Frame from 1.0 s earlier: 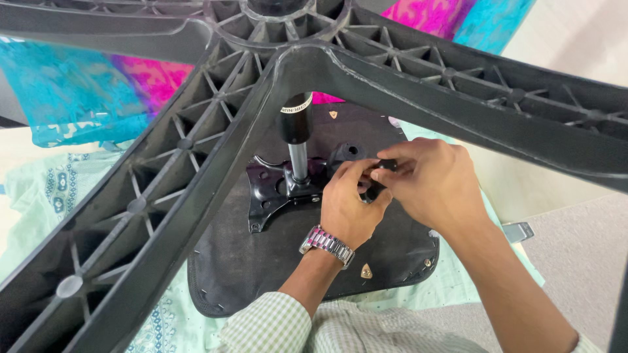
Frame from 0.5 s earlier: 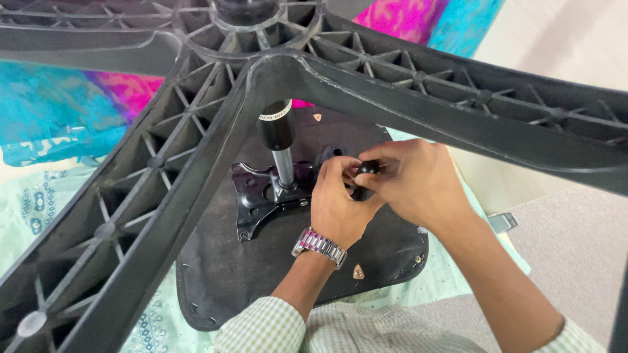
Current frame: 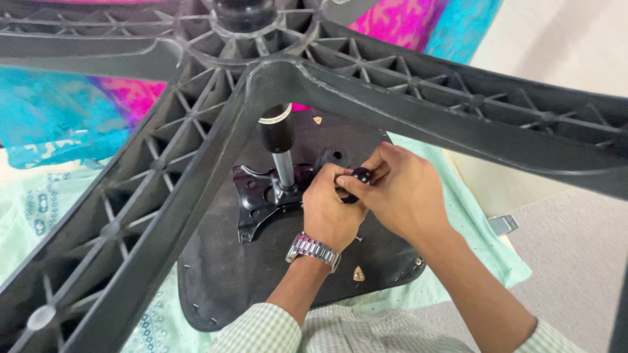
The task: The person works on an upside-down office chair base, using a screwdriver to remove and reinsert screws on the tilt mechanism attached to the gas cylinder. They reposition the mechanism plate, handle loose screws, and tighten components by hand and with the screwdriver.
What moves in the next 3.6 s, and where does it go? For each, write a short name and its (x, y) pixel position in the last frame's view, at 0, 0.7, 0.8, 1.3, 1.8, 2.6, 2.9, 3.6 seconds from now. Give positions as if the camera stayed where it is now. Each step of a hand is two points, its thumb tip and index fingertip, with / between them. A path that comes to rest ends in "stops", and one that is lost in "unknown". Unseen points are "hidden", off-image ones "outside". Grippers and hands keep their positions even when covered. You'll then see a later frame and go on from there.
black-handled screwdriver: (354, 186) (367, 189) (367, 190) (362, 197) (359, 196) (370, 191) (362, 196) (352, 195)
left hand: (370, 190)/(351, 175) (378, 201)/(361, 176) (362, 208)/(346, 184) (350, 221)/(346, 209) (351, 217)/(348, 212) (353, 216)/(348, 210) (354, 216)/(346, 212) (356, 218)/(346, 215)
right hand: (344, 185)/(371, 179) (370, 185)/(374, 161) (367, 185)/(383, 170) (354, 186)/(370, 172) (361, 191)/(366, 172) (379, 185)/(380, 163) (378, 199)/(365, 176) (357, 186)/(353, 160)

